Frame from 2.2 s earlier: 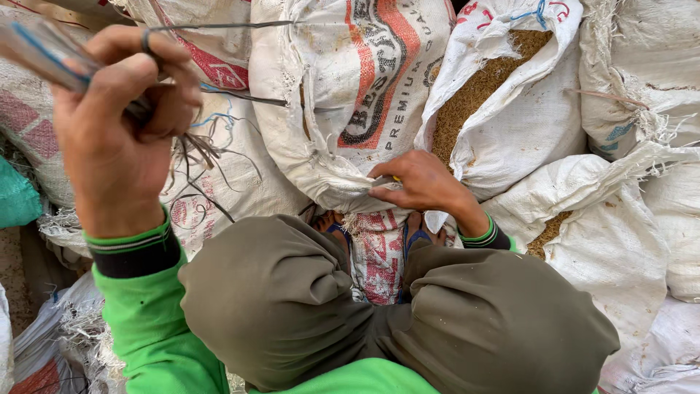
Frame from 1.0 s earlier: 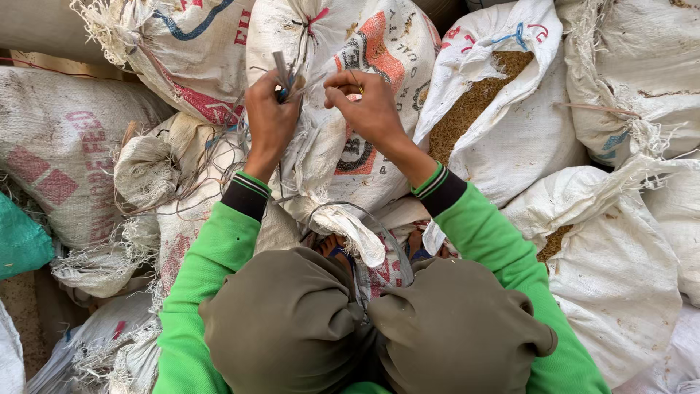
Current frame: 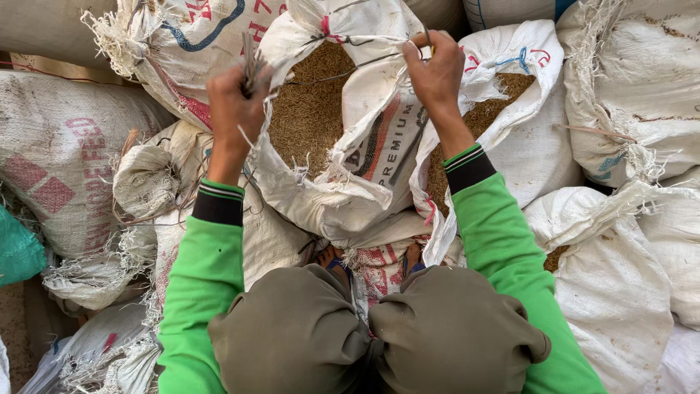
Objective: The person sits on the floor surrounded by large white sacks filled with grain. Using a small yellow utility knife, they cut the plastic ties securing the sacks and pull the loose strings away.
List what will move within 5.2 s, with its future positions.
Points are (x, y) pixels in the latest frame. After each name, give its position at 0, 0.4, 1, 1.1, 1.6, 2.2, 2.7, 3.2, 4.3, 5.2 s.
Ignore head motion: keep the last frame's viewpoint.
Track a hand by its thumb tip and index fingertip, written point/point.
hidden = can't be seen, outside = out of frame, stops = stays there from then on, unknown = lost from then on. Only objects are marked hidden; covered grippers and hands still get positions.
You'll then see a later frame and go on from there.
yellow utility knife: hidden hidden (386, 90) (390, 111) (536, 55) (445, 60) (370, 64) (360, 59) (396, 39) (383, 82)
bundle of plastic strings: (250, 79) (308, 132) (322, 151) (322, 153) (313, 142) (285, 104) (301, 37) (297, 29) (319, 60) (306, 67)
white sack with orange and black PREMIUM print: (341, 126) (343, 129) (347, 134) (348, 138) stops
long dark gray plastic string: (350, 72) (305, 85) (335, 107) (333, 114) (418, 54) (511, 143) (479, 116) stops
left hand: (272, 61)/(265, 73) (313, 126)/(313, 109) (323, 143)/(326, 127) (323, 142)/(325, 127) (320, 132)/(320, 119) (298, 97)/(305, 103) (331, 26)/(325, 36) (337, 15)/(324, 45) (327, 57)/(322, 60) (333, 69)/(337, 74)
right hand: (401, 29)/(407, 26) (312, 79)/(292, 65) (365, 101)/(361, 103) (374, 121)/(377, 113) (570, 18)/(540, 14) (637, 103)/(644, 105) (347, 70)/(361, 51) (338, 57)/(346, 62) (362, 36)/(374, 52) (352, 96)/(358, 70)

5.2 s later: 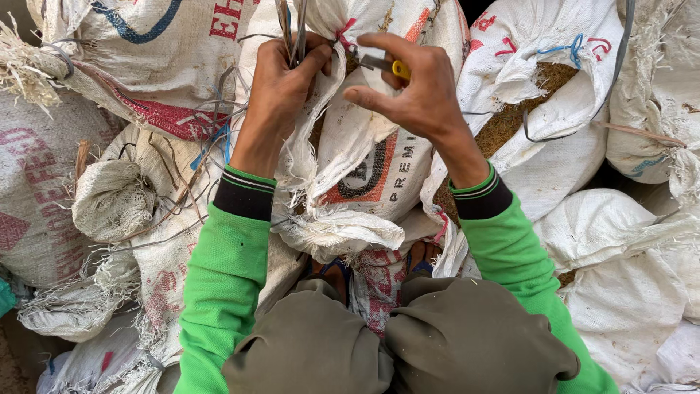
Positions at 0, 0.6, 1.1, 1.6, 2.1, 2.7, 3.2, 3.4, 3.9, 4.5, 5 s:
yellow utility knife: (394, 68) (346, 44) (342, 41) (403, 51) (331, 52) (366, 63) (406, 76) (370, 161) (432, 190) (432, 205) outside
bundle of plastic strings: (294, 46) (296, 45) (295, 47) (284, 59) (282, 59) (277, 68) (202, 184) (239, 203) (314, 193) (260, 213) (239, 13)
white sack with orange and black PREMIUM print: (352, 142) (352, 142) (352, 144) (349, 143) (348, 144) (350, 145) (342, 110) stops
long dark gray plastic string: (534, 139) (534, 139) (534, 139) (534, 139) (534, 139) (534, 139) (309, 204) (468, 162) hidden hidden hidden
left hand: (329, 49)/(334, 53) (328, 43)/(333, 57) (326, 45)/(330, 61) (313, 57)/(319, 68) (311, 58)/(319, 72) (289, 62)/(295, 68) (244, 156)/(253, 158) (283, 184)/(291, 175) (354, 182)/(377, 206) unknown
right hand: (354, 87)/(362, 51) (356, 52)/(355, 43) (349, 48)/(349, 43) (395, 46)/(392, 47) (341, 54)/(340, 53) (354, 74)/(356, 80) (372, 89)/(369, 72) (330, 178)/(323, 148) (381, 199)/(387, 182) (402, 236)/(381, 224) (655, 88)/(629, 74)

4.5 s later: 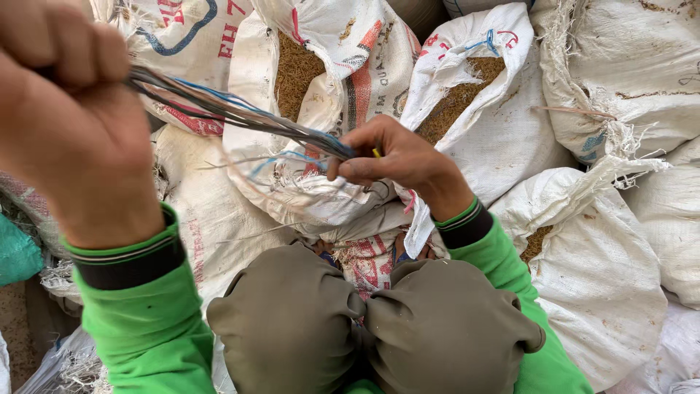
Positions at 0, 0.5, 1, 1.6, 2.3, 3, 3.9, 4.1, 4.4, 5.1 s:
yellow utility knife: (375, 152) (578, 67) outside hidden hidden hidden hidden hidden hidden outside
bundle of plastic strings: (224, 107) (234, 31) outside hidden hidden hidden hidden hidden hidden outside
frayed white sack with red EH lettering and blue logo: (184, 55) (184, 55) (184, 55) (184, 55) (184, 55) (184, 55) (184, 55) (184, 55) (184, 55) outside
right hand: (351, 175)/(339, 175) (541, 60)/(522, 55) outside unknown

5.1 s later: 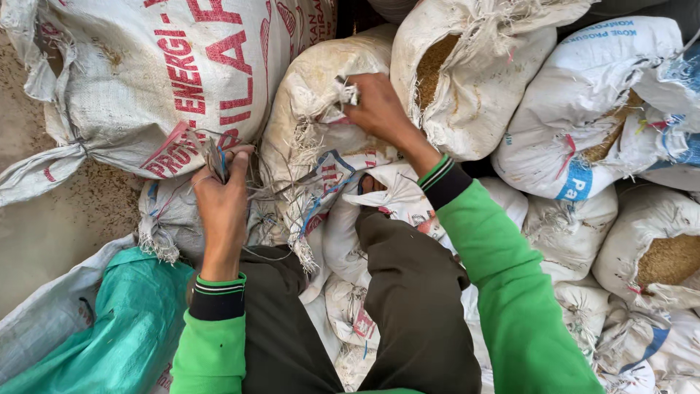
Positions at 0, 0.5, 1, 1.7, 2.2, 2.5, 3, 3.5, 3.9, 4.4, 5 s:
yellow utility knife: (343, 82) (381, 95) (371, 116) (360, 137) (372, 131) (362, 133) (374, 128) (376, 133) (379, 173) (359, 129) (318, 132)
bundle of plastic strings: (219, 166) (310, 110) (275, 113) (314, 119) (300, 120) (296, 112) (284, 96) (326, 130) (289, 109) stops
frayed white sack with red EH lettering and blue logo: (326, 137) (337, 135) (330, 138) (331, 138) (330, 143) (328, 140) (332, 130) (326, 142) (322, 153) (319, 145) (311, 152)
left hand: (247, 138)/(254, 134) (336, 106)/(329, 85) (316, 109)/(317, 82) (341, 131)/(332, 107) (330, 113)/(331, 105) (330, 99)/(329, 111) (318, 86)/(312, 78) (345, 132)/(338, 117) (328, 107)/(325, 105) (319, 123)/(315, 114) (318, 121)/(313, 104)
right hand: (324, 92)/(329, 70) (346, 85)/(346, 80) (312, 117)/(331, 107) (357, 115)/(355, 112) (346, 122)/(349, 118) (359, 114)/(358, 119) (377, 107)/(371, 112) (395, 113)/(373, 110) (358, 147)/(354, 136) (338, 113)/(343, 112) (325, 136)/(317, 122)

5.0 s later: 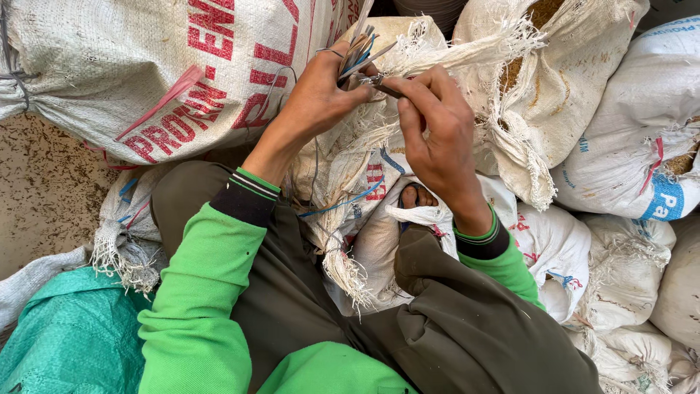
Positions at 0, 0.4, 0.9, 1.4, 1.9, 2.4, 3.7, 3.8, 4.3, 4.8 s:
yellow utility knife: (392, 92) (395, 115) (396, 116) (388, 113) (453, 110) (428, 103) (533, 72) (501, 89) (397, 146) (405, 169)
bundle of plastic strings: (352, 63) (345, 61) (352, 67) (334, 58) (368, 75) (354, 59) (328, 35) (309, 20) (190, 56) (354, 133)
frayed white sack with red EH lettering and blue logo: (361, 137) (357, 135) (357, 135) (359, 136) (371, 134) (367, 132) (388, 124) (388, 124) (365, 126) (368, 122)
left hand: (392, 78)/(386, 54) (383, 71)/(379, 60) (377, 71)/(372, 61) (360, 68)/(353, 60) (394, 87)/(383, 60) (388, 66)/(388, 61) (363, 39)/(371, 43) (334, 20)/(353, 25) outside/(197, 30) (359, 155)/(341, 139)
right hand: (401, 99)/(394, 75) (387, 96)/(384, 73) (385, 98)/(382, 76) (379, 96)/(373, 76) (429, 87)/(441, 78) (398, 82)/(404, 79) (496, 78)/(499, 70) (438, 107)/(437, 98) (366, 151)/(379, 147) (377, 184)/(382, 180)

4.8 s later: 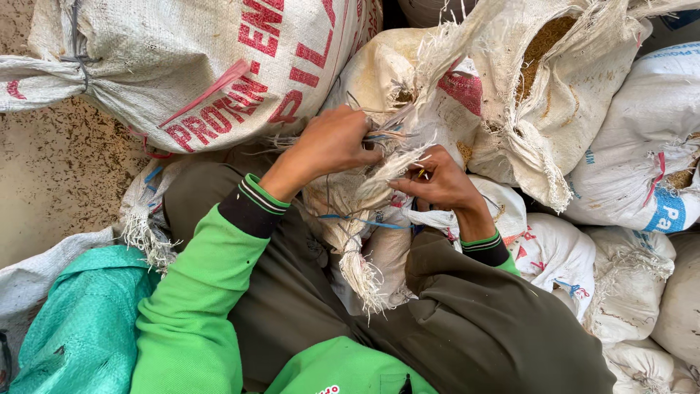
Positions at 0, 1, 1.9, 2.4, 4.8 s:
yellow utility knife: (421, 172) hidden hidden (416, 221) hidden
bundle of plastic strings: (374, 136) (276, 73) (190, 62) (232, 87) (364, 98)
frayed white sack with red EH lettering and blue logo: (388, 126) (388, 128) (383, 129) (386, 145) (386, 145)
left hand: (378, 157)/(361, 141) (298, 40)/(304, 60) (114, 2)/(112, 8) (190, 14)/(179, 22) (404, 98)/(440, 114)
right hand: (393, 185)/(399, 182) (376, 181)/(362, 166) (367, 207)/(369, 202) (393, 244)/(416, 230) outside/(676, 129)

